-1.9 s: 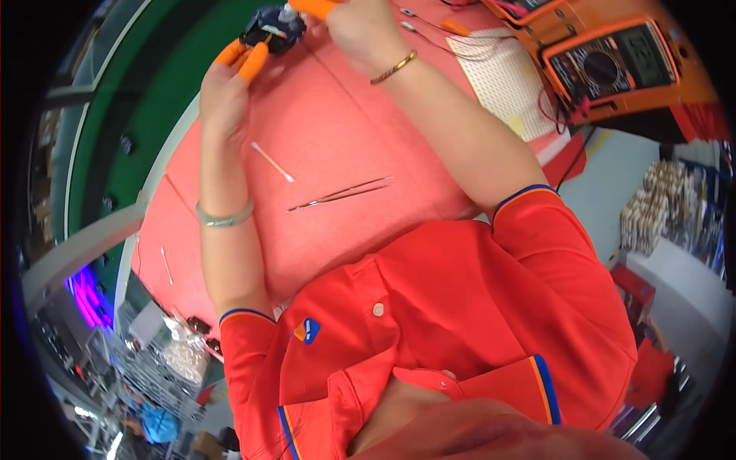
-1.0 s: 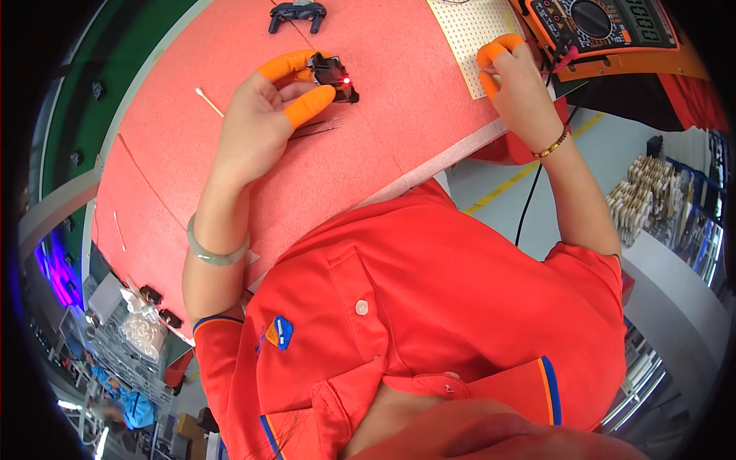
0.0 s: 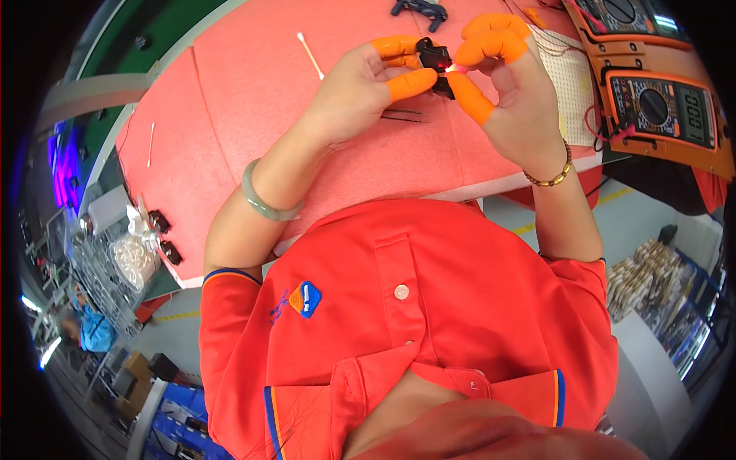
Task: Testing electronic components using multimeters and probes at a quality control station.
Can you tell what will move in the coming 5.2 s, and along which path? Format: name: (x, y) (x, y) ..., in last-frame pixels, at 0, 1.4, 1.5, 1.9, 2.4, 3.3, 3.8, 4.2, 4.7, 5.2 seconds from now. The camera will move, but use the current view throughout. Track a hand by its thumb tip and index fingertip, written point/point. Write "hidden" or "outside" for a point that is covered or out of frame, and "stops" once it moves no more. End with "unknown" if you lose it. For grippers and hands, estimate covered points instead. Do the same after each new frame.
dark test clamp with white tube and wires: (420, 9) (420, 9) (420, 9) (420, 9) (430, 18) outside outside outside outside outside
black module with red LED: (436, 64) (94, 254) (91, 273) (99, 282) hidden hidden hidden hidden hidden hidden
left hand: (430, 76)/(435, 51) (101, 261)/(94, 255) (96, 280)/(93, 280) (99, 273)/(101, 284) (61, 311)/(56, 314) outside outside outside outside outside
right hand: (466, 74)/(485, 68) outside outside outside (472, 1)/outside outside outside outside outside outside

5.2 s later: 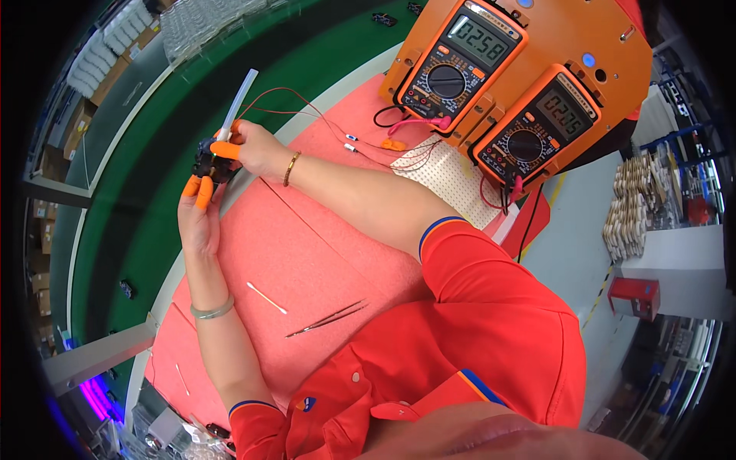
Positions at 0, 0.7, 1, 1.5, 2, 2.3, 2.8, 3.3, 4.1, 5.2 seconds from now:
dark test clamp with white tube and wires: (212, 151) (217, 137) (212, 148) (228, 120) (229, 117) (239, 114) (227, 129) (220, 136) (214, 154) (252, 100)
black module with green LED: (216, 164) (209, 172) (204, 172) (195, 170) (190, 162) (213, 157) hidden hidden hidden hidden
black module with green LED: (204, 170) (195, 169) (196, 176) (200, 153) (203, 145) (214, 143) (219, 138) (217, 142) hidden (209, 152)
black module with green LED: hidden hidden (129, 281) (129, 281) (129, 281) (129, 281) (140, 243) (205, 165) (175, 204) (210, 145)
left hand: (204, 179)/(209, 166) (197, 181)/(199, 167) (201, 177)/(202, 166) (193, 176)/(192, 164) (186, 170)/(186, 155) (203, 164)/(196, 151) (143, 251)/(140, 236) (200, 175)/(204, 160) (200, 173)/(201, 161) (232, 142)/(216, 133)
right hand: (218, 147)/(219, 140) (218, 144)/(221, 136) (216, 153)/(216, 145) (233, 120)/(228, 114) (236, 124)/(238, 108) (242, 115)/(241, 104) (224, 134)/(227, 124) (222, 140)/(226, 129) (217, 158)/(214, 151) (255, 99)/(256, 91)

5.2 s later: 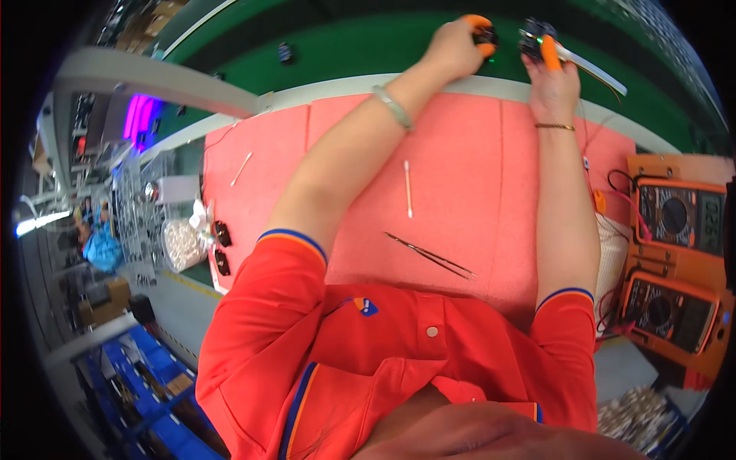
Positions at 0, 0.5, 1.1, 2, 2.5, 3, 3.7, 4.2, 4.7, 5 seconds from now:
dark test clamp with white tube and wires: (542, 41) (514, 36) (500, 35) (481, 36) (525, 39) (533, 37) (512, 37) (510, 33) (504, 36) (490, 37)
black module with green LED: (530, 43) (527, 40) (553, 52) (517, 37) (480, 25) (500, 28) hidden hidden hidden hidden
black module with green LED: (285, 53) (389, 34) (505, 43) (478, 42) (519, 35) (528, 36) (517, 41) (531, 43) hidden hidden
black module with green LED: hidden hidden (255, 64) (255, 64) (255, 64) (255, 64) (394, 28) (490, 30) (493, 36) (494, 38)
left hand: (491, 48)/(480, 27) (284, 51)/(297, 43) (452, 38)/(458, 34) (454, 40)/(459, 36) (453, 29)/(458, 11) (480, 27)/(479, 13) (263, 58)/(269, 50) (446, 29)/(448, 21) (459, 45)/(461, 39) (464, 45)/(464, 40)
right hand: (546, 44)/(548, 39) (526, 39)/(525, 33) (500, 39)/(508, 36) (483, 45)/(487, 41) (526, 39)/(527, 31) (536, 39)/(538, 33) (516, 41)/(519, 36) (507, 38)/(516, 37) (504, 37)/(500, 39) (496, 41)/(494, 35)

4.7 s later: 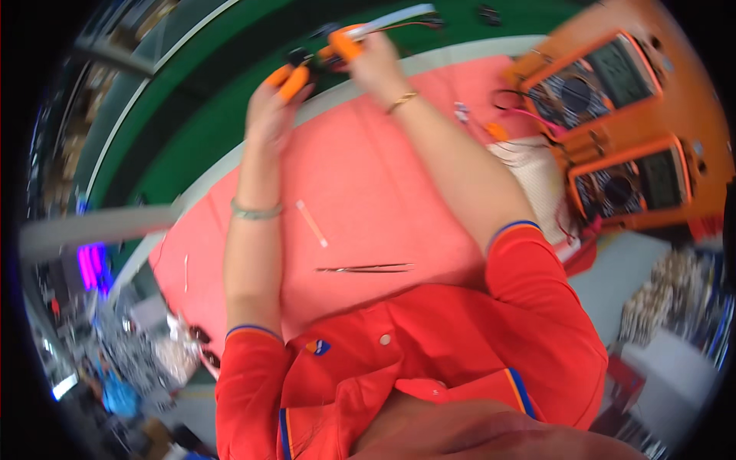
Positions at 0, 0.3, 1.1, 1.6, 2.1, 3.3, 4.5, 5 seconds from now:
dark test clamp with white tube and wires: (335, 40) (321, 50) (365, 25) (369, 20) (351, 26) (333, 39) (355, 28) (312, 50)
black module with green LED: hidden hidden (294, 53) (305, 55) (315, 51) hidden hidden hidden
black module with green LED: (299, 58) (287, 66) (318, 37) (306, 52) (311, 41) hidden (289, 55) hidden
black module with green LED: hidden (143, 199) (143, 199) (143, 199) hidden (289, 65) (332, 35) (314, 47)
left hand: (299, 74)/(302, 65) (303, 72)/(304, 65) (290, 67)/(295, 49) (321, 59)/(303, 45) (169, 172)/(164, 171) (293, 70)/(296, 60) (291, 54)/(296, 43) (296, 63)/(296, 55)
right hand: (334, 42)/(333, 46) (325, 51)/(325, 45) (367, 26)/(371, 18) (375, 21)/(377, 14) (361, 29)/(362, 17) (330, 41)/(328, 36) (362, 31)/(363, 20) (316, 58)/(321, 47)

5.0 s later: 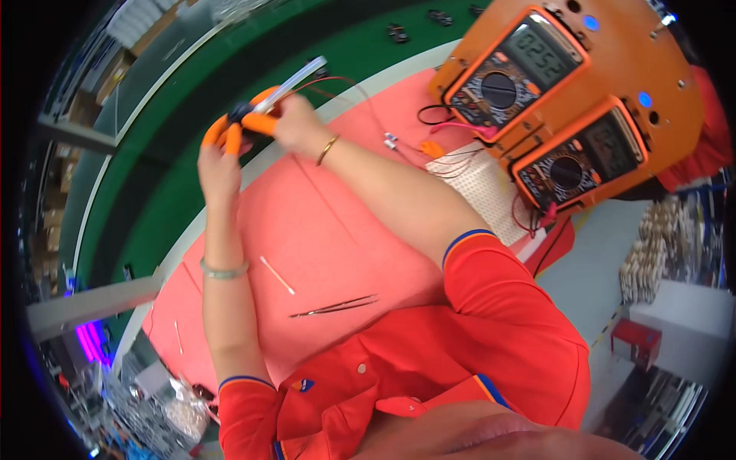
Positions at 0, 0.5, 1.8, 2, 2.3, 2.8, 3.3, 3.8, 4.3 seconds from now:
dark test clamp with white tube and wires: (244, 114) (239, 129) (286, 90) (290, 89) (282, 92) (243, 135) (255, 119) (266, 112) (245, 122)
black module with green LED: (237, 117) (232, 139) (226, 131) (228, 134) (228, 134) hidden hidden hidden hidden
black module with green LED: (129, 274) (129, 274) (129, 274) (129, 274) (145, 252) (197, 198) (212, 171) (226, 149) (239, 129)
left hand: (233, 128)/(233, 119) (225, 143)/(223, 134) (232, 117)/(223, 120) (200, 156)/(187, 157) (157, 237)/(150, 231) (222, 153)/(228, 150) (213, 151)/(216, 150) (149, 270)/(145, 269) (172, 193)/(167, 176)
right hand: (249, 121)/(251, 109) (242, 136)/(242, 127) (291, 87)/(287, 84) (292, 84)/(289, 85) (284, 88)/(281, 88) (243, 134)/(241, 121) (256, 124)/(251, 112) (267, 114)/(265, 104) (250, 122)/(253, 114)

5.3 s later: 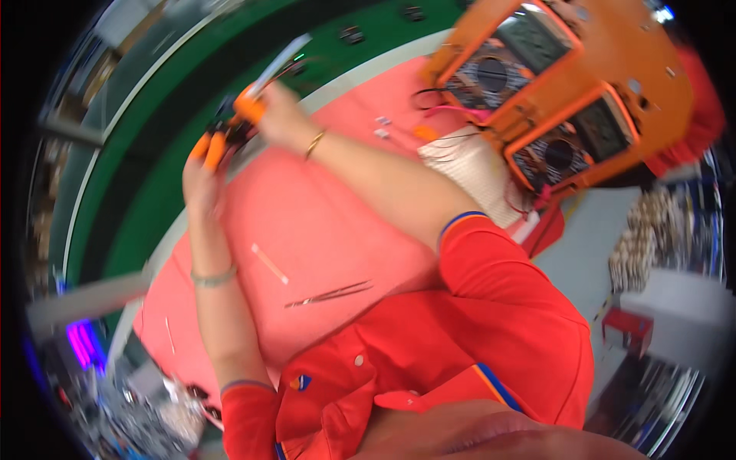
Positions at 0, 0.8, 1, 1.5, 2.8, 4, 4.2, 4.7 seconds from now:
dark test clamp with white tube and wires: (233, 109) (248, 84) (252, 87) (258, 83) (245, 136) (366, 198) stops
black module with green LED: (236, 130) (191, 136) (199, 137) (222, 127) (243, 106) hidden hidden hidden
black module with green LED: (216, 132) (249, 86) (254, 89) (258, 85) (239, 138) (203, 137) (198, 137) hidden
left hand: (220, 137)/(223, 126) (200, 134)/(189, 116) (208, 136)/(194, 112) (219, 119)/(203, 109) (240, 132)/(239, 122) (198, 127)/(201, 109) (192, 132)/(187, 129) (162, 201)/(162, 189)
right hand: (243, 105)/(244, 100) (261, 75)/(256, 67) (267, 77)/(263, 68) (270, 75)/(265, 68) (252, 130)/(252, 119) (392, 180)/(391, 172) (427, 195)/(425, 181) (490, 211)/(489, 204)

